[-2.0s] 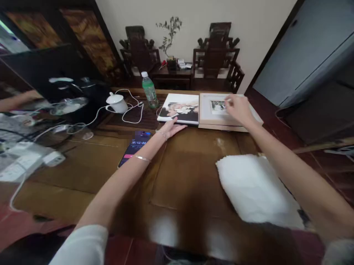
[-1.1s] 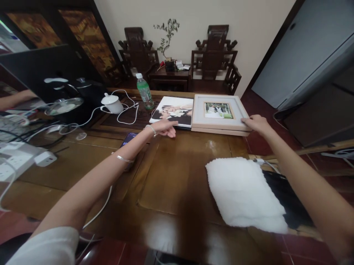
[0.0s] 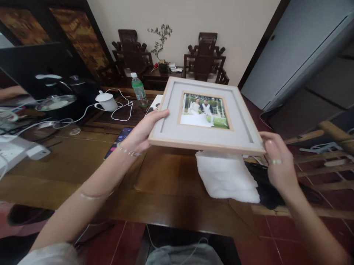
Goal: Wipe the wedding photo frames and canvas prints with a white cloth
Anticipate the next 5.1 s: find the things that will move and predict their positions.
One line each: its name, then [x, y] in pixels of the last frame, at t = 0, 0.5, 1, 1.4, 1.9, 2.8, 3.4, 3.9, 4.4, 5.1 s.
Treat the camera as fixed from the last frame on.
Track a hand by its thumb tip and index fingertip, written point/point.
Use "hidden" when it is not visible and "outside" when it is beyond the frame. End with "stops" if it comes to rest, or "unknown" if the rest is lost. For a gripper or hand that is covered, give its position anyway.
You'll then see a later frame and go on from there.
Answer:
wood-edged frame with garden wedding photo: [204, 112] [172, 137] [180, 161] [187, 154] [189, 150] [189, 147] stops
white cloth: [227, 177] [237, 173] [275, 166] [281, 169] [222, 155] [218, 139] [198, 122] [230, 158] [221, 132] [216, 159]
left hand: [171, 112]/[174, 112] [126, 150]/[135, 141] [148, 166]/[146, 162] [162, 156]/[158, 156] [164, 153]/[162, 149] [162, 147]/[171, 139] [161, 148]/[172, 140] [162, 149]/[172, 139] [163, 148]/[172, 140] [167, 147]/[173, 140]
right hand: [266, 142]/[256, 140] [219, 190]/[215, 189] [301, 154]/[297, 146] [280, 160]/[287, 151] [229, 172]/[221, 177] [222, 157]/[212, 156] [192, 132]/[186, 134] [230, 179]/[216, 179] [217, 144]/[209, 141] [207, 177]/[196, 173]

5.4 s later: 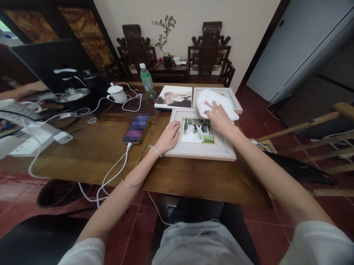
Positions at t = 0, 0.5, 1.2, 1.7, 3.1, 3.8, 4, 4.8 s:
white cloth: [215, 105] [220, 150] [213, 113] [214, 140] [211, 117] [208, 114] [206, 113] [194, 113]
left hand: [178, 132]/[182, 125] [178, 132]/[181, 125] [178, 132]/[181, 125] [178, 132]/[181, 125] [179, 132]/[182, 124] [179, 132]/[183, 124] [178, 132]/[182, 125] [179, 125]/[179, 117]
right hand: [215, 119]/[203, 117] [218, 167]/[205, 169] [215, 125]/[203, 124] [216, 157]/[198, 153] [206, 129]/[195, 126] [205, 126]/[193, 120] [204, 126]/[192, 123] [183, 124]/[179, 122]

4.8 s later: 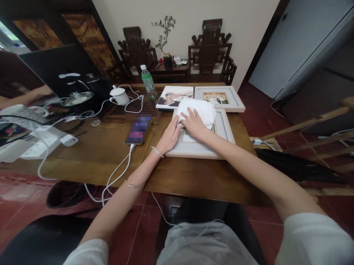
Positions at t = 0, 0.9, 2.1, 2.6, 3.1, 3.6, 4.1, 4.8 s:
white cloth: [196, 113] [201, 138] [240, 144] [204, 139] [252, 142] [234, 111] [243, 140] [195, 108]
left hand: [182, 125]/[181, 117] [178, 131]/[185, 125] [176, 131]/[183, 126] [177, 131]/[184, 125] [175, 134]/[184, 125] stops
right hand: [185, 124]/[181, 122] [193, 153]/[188, 155] [222, 156]/[219, 155] [188, 152]/[188, 153] [237, 155]/[231, 157] [228, 121]/[219, 122] [236, 154]/[223, 153] [185, 117]/[183, 118]

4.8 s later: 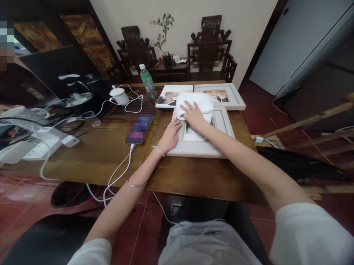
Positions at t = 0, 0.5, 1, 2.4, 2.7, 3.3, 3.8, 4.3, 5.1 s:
white cloth: [194, 106] [235, 109] [238, 132] [217, 102] [217, 119] [215, 126] [216, 122] [210, 134] [213, 143]
right hand: [184, 116]/[182, 116] [230, 118]/[220, 120] [241, 147]/[225, 149] [219, 116]/[204, 110] [214, 131]/[204, 131] [214, 141]/[198, 136] [214, 135]/[200, 132] [209, 149]/[192, 145] [215, 157]/[197, 160]

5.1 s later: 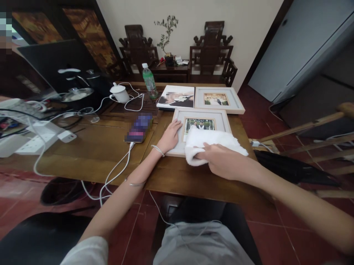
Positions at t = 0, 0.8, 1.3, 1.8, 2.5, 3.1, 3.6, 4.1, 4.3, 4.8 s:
white cloth: [213, 145] [205, 121] [196, 132] [196, 113] [207, 142] [200, 141] [222, 143] [246, 149] [251, 146] [237, 123]
left hand: [175, 133]/[183, 125] [175, 133]/[184, 125] [177, 122]/[180, 117] [179, 125]/[178, 114] [180, 125]/[182, 122] [182, 129]/[184, 123] [184, 131]/[183, 124] [182, 133]/[184, 126] stops
right hand: [214, 159]/[197, 161] [202, 132]/[188, 130] [189, 148]/[181, 146] [186, 124]/[181, 124] [199, 157]/[190, 159] [195, 155]/[186, 160] [217, 156]/[205, 162] [234, 165]/[220, 163] [241, 159]/[227, 156] [232, 135]/[220, 133]

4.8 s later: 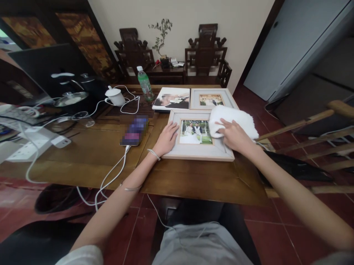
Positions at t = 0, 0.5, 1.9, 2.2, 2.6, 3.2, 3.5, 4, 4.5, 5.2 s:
white cloth: [232, 123] [225, 138] [239, 137] [220, 124] [215, 119] [213, 126] [212, 117] [204, 143] [203, 118] [197, 123]
left hand: [177, 133]/[180, 127] [177, 134]/[181, 127] [170, 136]/[180, 127] [170, 137]/[180, 127] [170, 137]/[180, 127] [171, 137]/[181, 127] [171, 136]/[180, 127] [173, 135]/[179, 127] [173, 134]/[179, 127] [176, 131]/[179, 124]
right hand: [227, 135]/[216, 134] [222, 147]/[206, 147] [238, 151]/[222, 152] [224, 136]/[206, 133] [211, 131]/[201, 130] [213, 137]/[196, 132] [208, 129]/[197, 127] [208, 156]/[189, 156] [201, 131]/[187, 128] [192, 135]/[180, 131]

